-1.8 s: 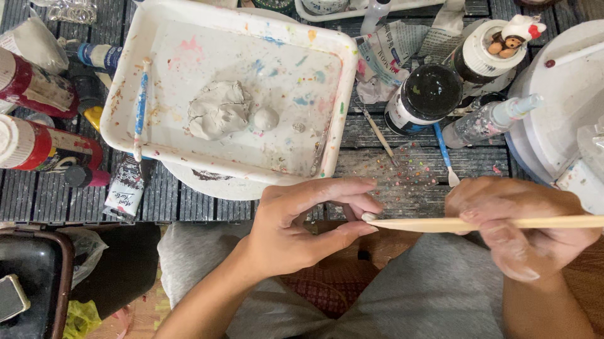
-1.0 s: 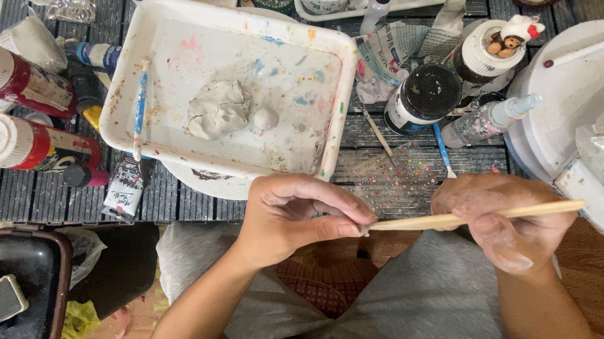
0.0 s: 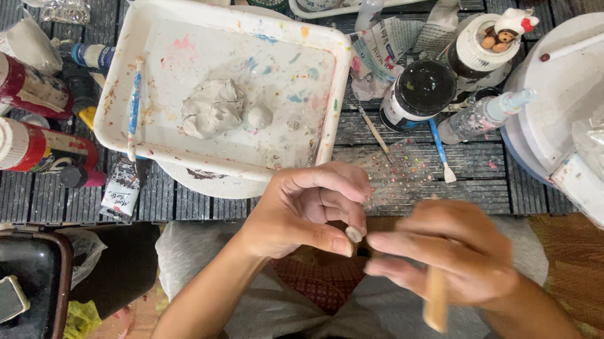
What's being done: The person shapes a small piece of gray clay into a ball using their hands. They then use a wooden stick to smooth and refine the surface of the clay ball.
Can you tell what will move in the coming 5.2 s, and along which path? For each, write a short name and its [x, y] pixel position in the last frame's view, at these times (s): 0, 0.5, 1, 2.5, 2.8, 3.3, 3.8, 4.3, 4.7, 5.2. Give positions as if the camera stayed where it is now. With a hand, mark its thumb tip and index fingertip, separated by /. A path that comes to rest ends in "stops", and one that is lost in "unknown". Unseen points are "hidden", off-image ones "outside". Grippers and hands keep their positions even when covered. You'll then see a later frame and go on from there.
small gray clay piece: [354, 234] [355, 212] [357, 192] [380, 223] [381, 233] [383, 251] [379, 231] [374, 209] stops
wooden sculpting knife: [436, 287] [428, 246] [514, 213] [478, 193] [468, 194] [433, 190] [436, 176] [497, 221] [493, 224] [494, 225]
left hand: [343, 252]/[355, 203] [352, 213]/[367, 204] [341, 187]/[357, 189] [364, 219]/[376, 213] [366, 229]/[376, 225] [374, 244]/[385, 236] [366, 224]/[386, 214] [357, 205]/[372, 196] [359, 209]/[373, 195] [360, 215]/[372, 202]
right hand: [372, 269]/[388, 239] [367, 237]/[373, 212] [482, 195]/[431, 191] [449, 216]/[437, 195] [443, 219]/[433, 206] [415, 214]/[419, 194] [441, 181]/[417, 176] [471, 234]/[465, 210] [453, 230]/[448, 203] [445, 225]/[444, 207]

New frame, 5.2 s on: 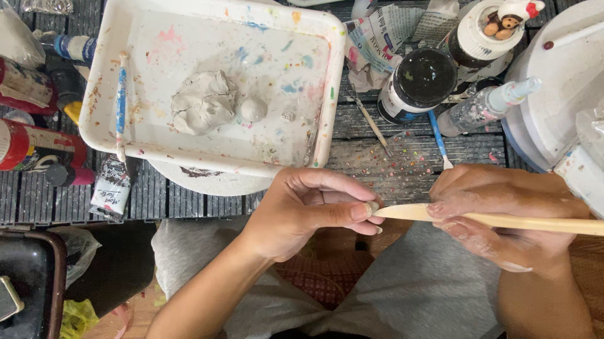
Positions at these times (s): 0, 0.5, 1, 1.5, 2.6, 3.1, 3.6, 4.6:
small gray clay piece: [373, 207] [377, 224] [366, 205] [363, 231] [373, 258] [374, 279] [381, 260] [370, 219]
wooden sculpting knife: [495, 219] [495, 216] [525, 171] [472, 255] [483, 262] [496, 285] [480, 296] [483, 209]
left hand: [358, 210]/[370, 197] [363, 224]/[373, 213] [356, 211]/[361, 188] [357, 238]/[352, 221] [358, 262]/[360, 247] [360, 278]/[362, 262] [365, 273]/[376, 251] [357, 223]/[371, 208]
right hand: [445, 220]/[444, 202] [444, 224]/[436, 205] [515, 162]/[476, 187] [388, 243]/[390, 214] [381, 274]/[388, 251] [381, 292]/[389, 269] [383, 269]/[399, 260] [435, 215]/[425, 203]

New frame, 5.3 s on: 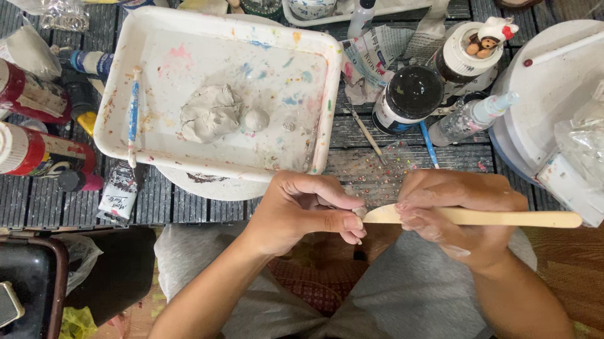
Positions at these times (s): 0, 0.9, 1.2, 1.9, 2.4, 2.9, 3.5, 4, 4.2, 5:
small gray clay piece: [360, 213] [359, 209] [355, 201] [351, 197] [350, 196] [348, 196] [346, 190] [355, 196] [353, 200] [349, 214]
wooden sculpting knife: [472, 218] [475, 200] [459, 223] [450, 228] [473, 228] [451, 234] [454, 229] [438, 204] [431, 217] [466, 223]
left hand: [351, 219]/[357, 209] [347, 218]/[351, 206] [343, 204]/[341, 186] [338, 202]/[335, 180] [341, 204]/[338, 171] [339, 204]/[335, 165] [340, 205]/[336, 168] [350, 206]/[353, 186] [344, 206]/[354, 187] [355, 224]/[351, 200]
right hand: [420, 219]/[411, 200] [440, 194]/[424, 192] [423, 214]/[412, 194] [405, 215]/[400, 201] [436, 221]/[427, 200] [406, 229]/[402, 206] [405, 216]/[402, 197] [406, 224]/[409, 197] [400, 220]/[407, 193] [426, 221]/[410, 203]

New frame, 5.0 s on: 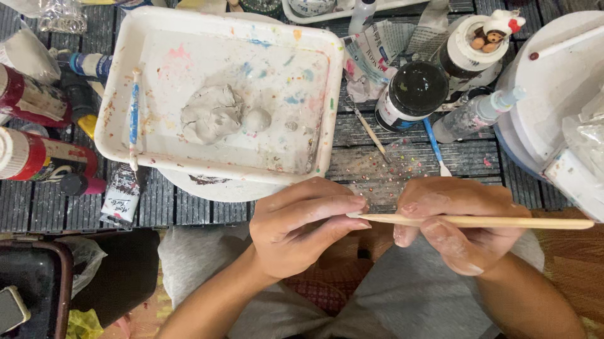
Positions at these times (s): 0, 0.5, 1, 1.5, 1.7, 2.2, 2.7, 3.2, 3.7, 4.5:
small gray clay piece: [354, 214] [345, 207] [352, 219] [353, 221] [354, 222] [356, 222] [363, 237] [370, 252] [376, 269] hidden
wooden sculpting knife: [474, 221] [479, 212] [470, 220] [469, 218] [467, 209] [459, 197] [473, 223] [429, 226] [431, 239] [428, 223]
left hand: [360, 223]/[356, 200] [354, 221]/[350, 190] [356, 231]/[353, 208] [358, 231]/[356, 209] [357, 233]/[358, 210] [360, 232]/[360, 210] [355, 231]/[356, 222] [364, 261]/[361, 230] [367, 274]/[348, 223] [358, 203]/[374, 188]
right hand: [433, 220]/[416, 202] [431, 213]/[418, 194] [428, 224]/[410, 209] [426, 221]/[411, 208] [430, 219]/[412, 207] [436, 211]/[410, 199] [461, 247]/[439, 210] [387, 262]/[403, 243] [415, 274]/[416, 260] [379, 213]/[399, 210]

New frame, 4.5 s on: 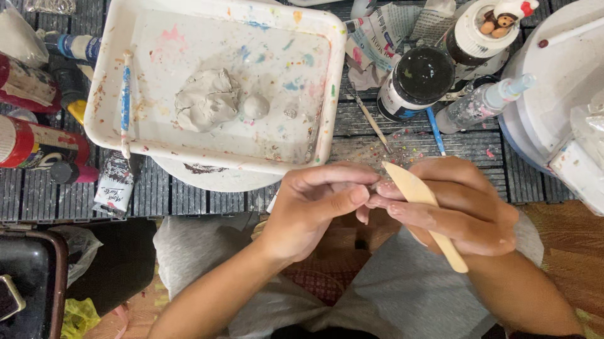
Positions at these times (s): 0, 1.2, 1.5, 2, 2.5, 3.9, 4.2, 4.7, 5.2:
small gray clay piece: hidden [354, 183] [351, 182] [346, 184] [351, 178] [351, 197] [357, 194] [355, 192] [353, 183]
wooden sculpting knife: [429, 215] [456, 232] [419, 245] [384, 239] [440, 231] [439, 246] [456, 239] [450, 238] [450, 226]
left hand: [359, 194]/[374, 178] [345, 191]/[352, 175] [341, 192]/[342, 175] [341, 195]/[339, 182] [340, 188]/[342, 171] [346, 209]/[342, 180] [354, 203]/[356, 183] [354, 203]/[351, 177] [352, 198]/[354, 170]
right hand: [380, 204]/[400, 201] [406, 211]/[406, 186] [376, 210]/[382, 196] [360, 214]/[369, 202] [396, 215]/[401, 195] [385, 224]/[393, 209] [390, 224]/[400, 200] [379, 218]/[384, 198] [380, 212]/[387, 191]

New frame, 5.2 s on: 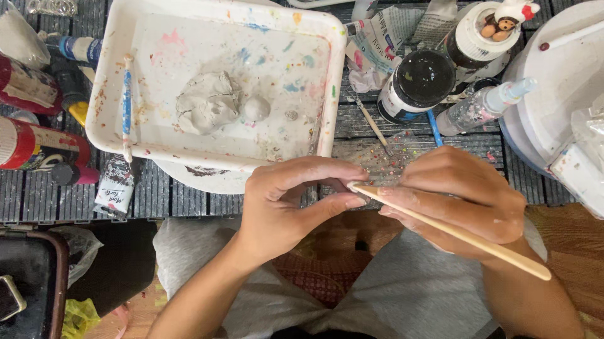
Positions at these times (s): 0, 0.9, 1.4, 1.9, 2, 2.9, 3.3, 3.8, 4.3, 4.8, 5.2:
small gray clay piece: [353, 186] [355, 184] [356, 186] [350, 191] [345, 194] [360, 198] [365, 207] [366, 208] [389, 178] [376, 153] [361, 197]
wooden sculpting knife: [450, 230] [447, 231] [488, 201] [407, 179] [381, 172] [357, 141] stops
larger gray clay ball: [256, 108] [256, 108] [256, 108] [256, 108] [256, 108] [256, 108] [256, 108] [256, 108] [256, 108] [257, 107] [337, 205]
left hand: [353, 201]/[354, 173] [351, 194]/[352, 157] [349, 198]/[351, 160] [339, 197]/[347, 181] [335, 199]/[347, 182] [343, 191]/[371, 188] [352, 201]/[371, 205] [350, 197]/[376, 197] [260, 133]/[249, 91] [268, 127]/[246, 104] [328, 235]/[339, 192]
right hand: [380, 215]/[387, 194] [381, 212]/[384, 190] [416, 190]/[424, 169] [364, 168]/[360, 149] [358, 165]/[351, 144] [360, 209]/[377, 199] [362, 210]/[380, 209] [358, 213]/[379, 200] [381, 188]/[401, 175] [382, 166]/[382, 148] [373, 205]/[372, 175]

